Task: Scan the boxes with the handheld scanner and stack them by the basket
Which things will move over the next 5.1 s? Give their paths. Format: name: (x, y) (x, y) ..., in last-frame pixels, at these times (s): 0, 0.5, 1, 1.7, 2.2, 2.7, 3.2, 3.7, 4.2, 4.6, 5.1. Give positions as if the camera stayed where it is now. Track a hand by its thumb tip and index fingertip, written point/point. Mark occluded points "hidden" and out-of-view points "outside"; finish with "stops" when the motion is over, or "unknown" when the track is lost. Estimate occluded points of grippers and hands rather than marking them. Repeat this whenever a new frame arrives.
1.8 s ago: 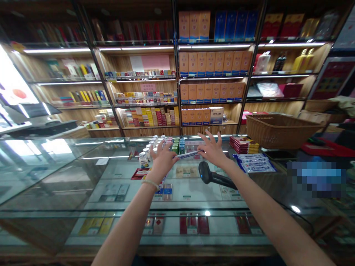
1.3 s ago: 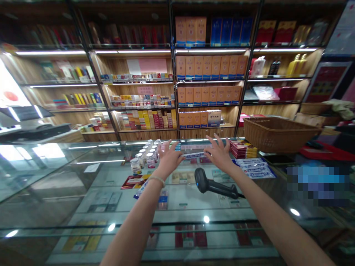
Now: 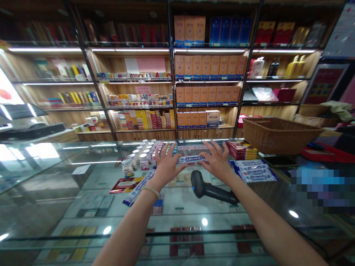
black handheld barcode scanner: (208, 189) (208, 189) (208, 189) (208, 189) (208, 189) (208, 189) (208, 189) (208, 189) (207, 183) stops
long blue-and-white candy pack: (191, 159) (193, 158) (194, 158) (194, 157) (194, 159) (194, 159) (193, 158) (195, 157) (191, 154) (186, 153) (186, 154)
left hand: (185, 164)/(182, 158) (184, 164)/(183, 158) (184, 161)/(184, 160) (187, 163)/(186, 159) (188, 163)/(186, 159) (185, 162)/(185, 158) (184, 161)/(183, 157) (183, 160)/(182, 157) (179, 159)/(178, 156) (174, 157)/(174, 154) (175, 158)/(173, 155)
right hand: (200, 160)/(201, 156) (201, 160)/(202, 156) (201, 160)/(201, 158) (202, 159)/(202, 159) (202, 159)/(202, 160) (199, 164)/(201, 157) (200, 164)/(199, 151) (204, 199)/(206, 176) (207, 189)/(207, 181) (212, 188)/(210, 176) (210, 189)/(211, 181)

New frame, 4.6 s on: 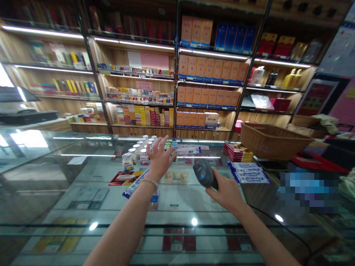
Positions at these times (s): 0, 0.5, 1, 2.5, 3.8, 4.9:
black handheld barcode scanner: (209, 178) (208, 180) (207, 179) (204, 185) stops
long blue-and-white candy pack: (187, 151) (187, 152) (187, 151) (188, 151) (193, 157) (192, 158)
left hand: (175, 154)/(174, 151) (175, 155)/(174, 152) (175, 155)/(174, 151) (176, 155)/(175, 152) (185, 160)/(185, 157) (183, 158)/(183, 154)
right hand: (210, 186)/(208, 175) (208, 187)/(209, 179) (207, 186)/(209, 181) (202, 185)/(201, 161) (200, 160)/(200, 156) (200, 158)/(200, 158)

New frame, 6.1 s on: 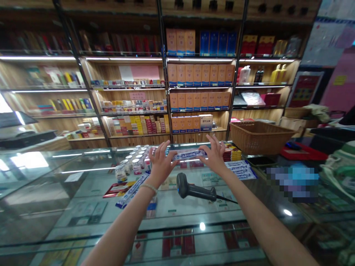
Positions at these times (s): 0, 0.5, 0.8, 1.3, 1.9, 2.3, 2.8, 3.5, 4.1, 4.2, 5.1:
long blue-and-white candy pack: (188, 154) (210, 154) (223, 155) (237, 159) (238, 161) (237, 161) (237, 161) (233, 165) stops
left hand: (177, 160)/(175, 155) (197, 158)/(196, 153) (211, 160)/(210, 154) (226, 163)/(226, 157) (226, 169)/(230, 164) (226, 170)/(229, 166) (227, 170)/(229, 166) (235, 174)/(229, 157) (219, 159)/(214, 148) (214, 158)/(210, 148) (171, 164)/(169, 157)
right hand: (199, 154)/(199, 151) (219, 154)/(220, 149) (233, 156)/(233, 151) (246, 160)/(247, 156) (249, 168)/(248, 163) (248, 169)/(247, 165) (249, 170)/(247, 164) (243, 171)/(242, 158) (235, 161)/(233, 153) (230, 161)/(228, 152) (194, 163)/(193, 156)

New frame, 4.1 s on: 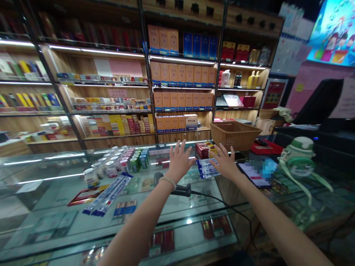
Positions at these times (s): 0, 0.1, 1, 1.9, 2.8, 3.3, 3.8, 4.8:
long blue-and-white candy pack: hidden hidden hidden hidden (112, 201) (116, 200) (122, 194) (156, 163)
left hand: (195, 159)/(191, 148) (190, 158)/(187, 148) (146, 165)/(145, 159) (105, 192)/(103, 185) (110, 212)/(107, 206) (110, 212)/(106, 209) (112, 206)/(108, 207) (147, 167)/(146, 167)
right hand: (210, 160)/(209, 152) (205, 160)/(204, 151) (171, 164)/(171, 156) (133, 182)/(135, 171) (128, 190)/(120, 185) (131, 186)/(130, 185) (136, 181)/(136, 182) (168, 159)/(169, 160)

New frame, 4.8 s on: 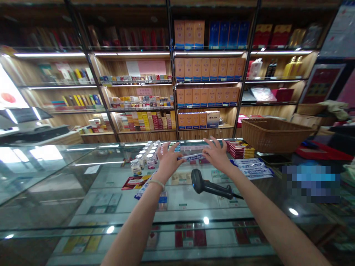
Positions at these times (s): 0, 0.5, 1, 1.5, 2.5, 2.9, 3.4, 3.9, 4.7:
left hand: (184, 160)/(183, 159) (188, 158)/(187, 158) (189, 161)/(188, 160) (190, 162)/(189, 154) (191, 161)/(190, 158) (192, 160)/(192, 153) (191, 159)/(191, 155) (190, 160)/(190, 155) (186, 157)/(186, 153)
right hand: (204, 153)/(204, 155) (207, 154)/(207, 155) (204, 160)/(203, 155) (204, 159)/(205, 153) (205, 157)/(205, 157) (205, 157)/(205, 156) (203, 160)/(204, 155) (204, 160)/(204, 154) (204, 178)/(204, 163)

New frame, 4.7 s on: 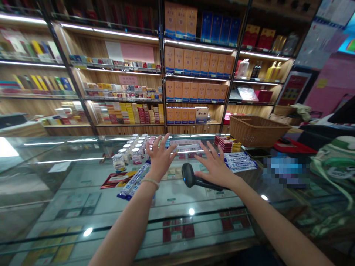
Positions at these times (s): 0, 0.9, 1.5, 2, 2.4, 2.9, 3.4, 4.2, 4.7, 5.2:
black handheld barcode scanner: (198, 180) (197, 168) (200, 163) (200, 165) (201, 164) (196, 171) (195, 177) (198, 179) stops
left hand: (176, 152)/(176, 148) (173, 153)/(174, 148) (168, 152)/(168, 147) (168, 152)/(168, 147) (168, 152)/(168, 147) (169, 152)/(169, 147) (170, 152)/(170, 147) (171, 152)/(171, 147) (176, 153)/(176, 149) (177, 153)/(177, 151)
right hand: (195, 173)/(195, 157) (198, 175)/(197, 168) (201, 171)/(201, 162) (201, 174)/(202, 164) (202, 171)/(202, 164) (197, 178)/(197, 169) (195, 186)/(194, 173) (194, 154)/(194, 138) (196, 152)/(195, 146) (197, 150)/(197, 150)

